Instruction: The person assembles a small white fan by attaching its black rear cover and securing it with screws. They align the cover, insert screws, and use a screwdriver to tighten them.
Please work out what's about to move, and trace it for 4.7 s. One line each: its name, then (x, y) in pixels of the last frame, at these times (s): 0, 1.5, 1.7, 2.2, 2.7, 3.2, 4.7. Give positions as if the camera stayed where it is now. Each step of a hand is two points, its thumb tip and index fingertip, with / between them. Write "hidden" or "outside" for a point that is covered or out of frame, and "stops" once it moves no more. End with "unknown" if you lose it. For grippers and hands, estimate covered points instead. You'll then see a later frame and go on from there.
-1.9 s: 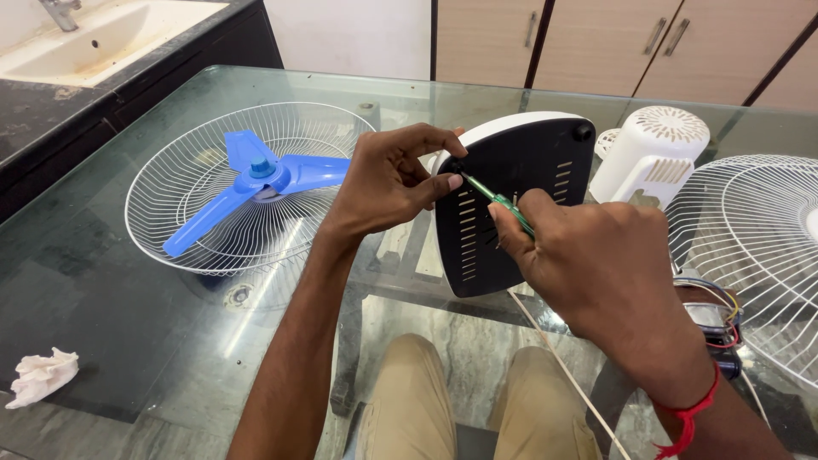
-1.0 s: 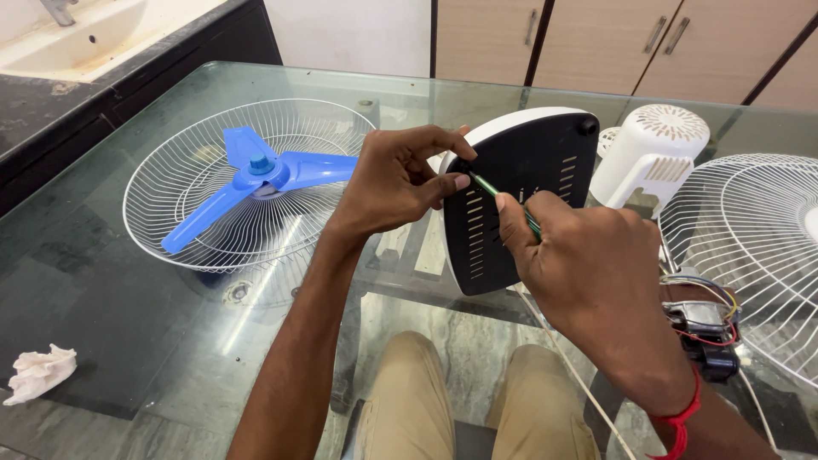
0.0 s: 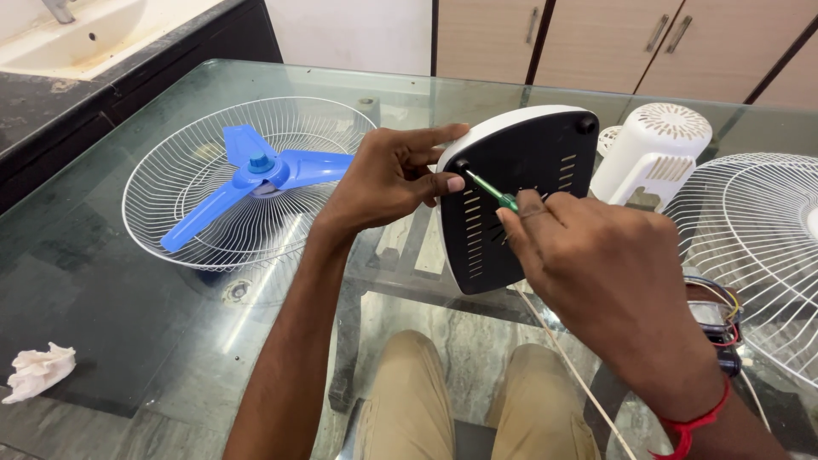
green screwdriver: (504, 201) (487, 186) (488, 184) (485, 188) (485, 185) (483, 189) (559, 189)
left hand: (462, 182)/(463, 127) (463, 182)/(464, 129) (463, 182)/(465, 128) (462, 187)/(466, 130) (461, 186)/(464, 133) (462, 188)/(465, 133) (463, 174)/(464, 151)
right hand: (505, 224)/(531, 205) (501, 220)/(497, 185) (510, 220)/(502, 185) (508, 221)/(497, 189) (514, 222)/(496, 186) (492, 221)/(491, 190) (528, 200)/(529, 179)

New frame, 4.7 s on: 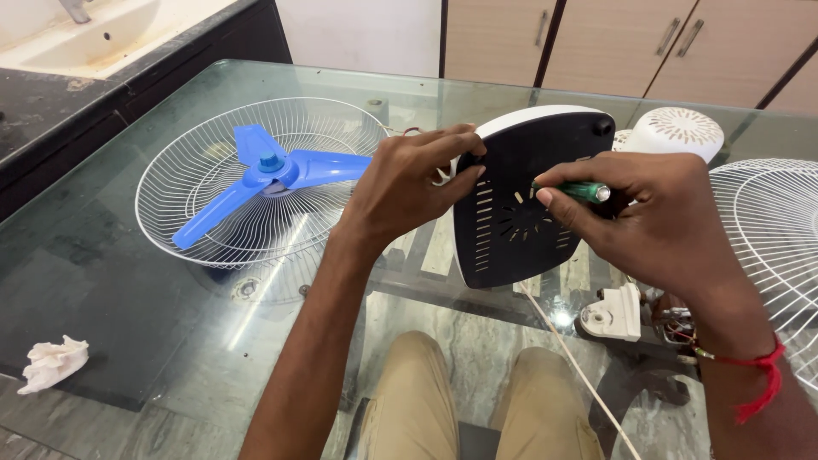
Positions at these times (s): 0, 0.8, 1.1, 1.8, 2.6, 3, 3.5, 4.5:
green screwdriver: (575, 190) (502, 233) (483, 254) (507, 238) (518, 230) (527, 228) (557, 246) (572, 211)
small black rubber foot: hidden (322, 298) (322, 298) (342, 289) (363, 280) (403, 240) (489, 208) (517, 204)
left hand: (478, 174)/(479, 151) (402, 166)/(406, 146) (342, 252)/(339, 241) (321, 266)/(320, 254) (356, 275)/(348, 271) (395, 232)/(400, 231) (485, 195)/(476, 205) (506, 188)/(515, 207)
right hand: (543, 201)/(544, 180) (476, 251)/(520, 244) (462, 274)/(491, 260) (483, 258)/(516, 246) (493, 248)/(524, 241) (507, 244)/(511, 227) (503, 247)/(498, 205) (530, 215)/(525, 195)

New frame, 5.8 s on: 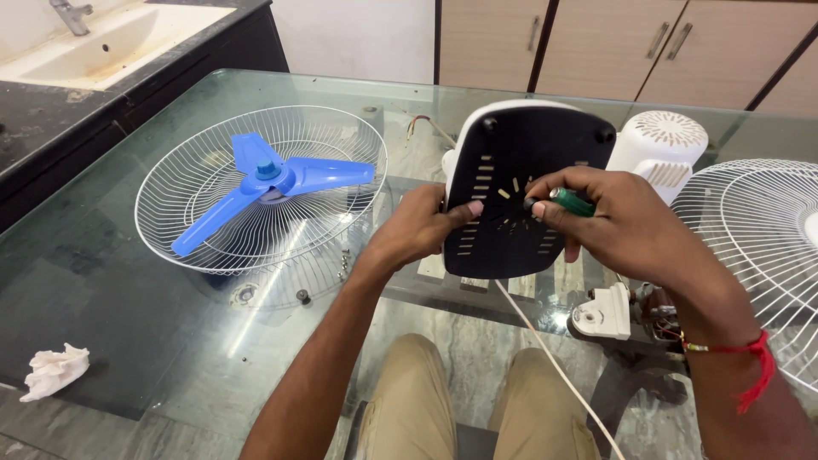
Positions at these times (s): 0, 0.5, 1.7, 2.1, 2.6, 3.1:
white fan base with black cover: (524, 189) (498, 130) (523, 129) stops
green screwdriver: (574, 202) (572, 211) (569, 228) (568, 228) (563, 219) (551, 226)
small black rubber foot: (529, 204) (521, 213) (520, 240) (520, 242) (514, 242) hidden
left hand: (481, 206)/(466, 221) (448, 142)/(456, 179) (470, 149)/(482, 183) stops
right hand: (528, 210)/(529, 198) (522, 217)/(525, 212) (524, 244)/(523, 236) (525, 245)/(521, 235) (519, 243)/(534, 229) (515, 245)/(532, 243)

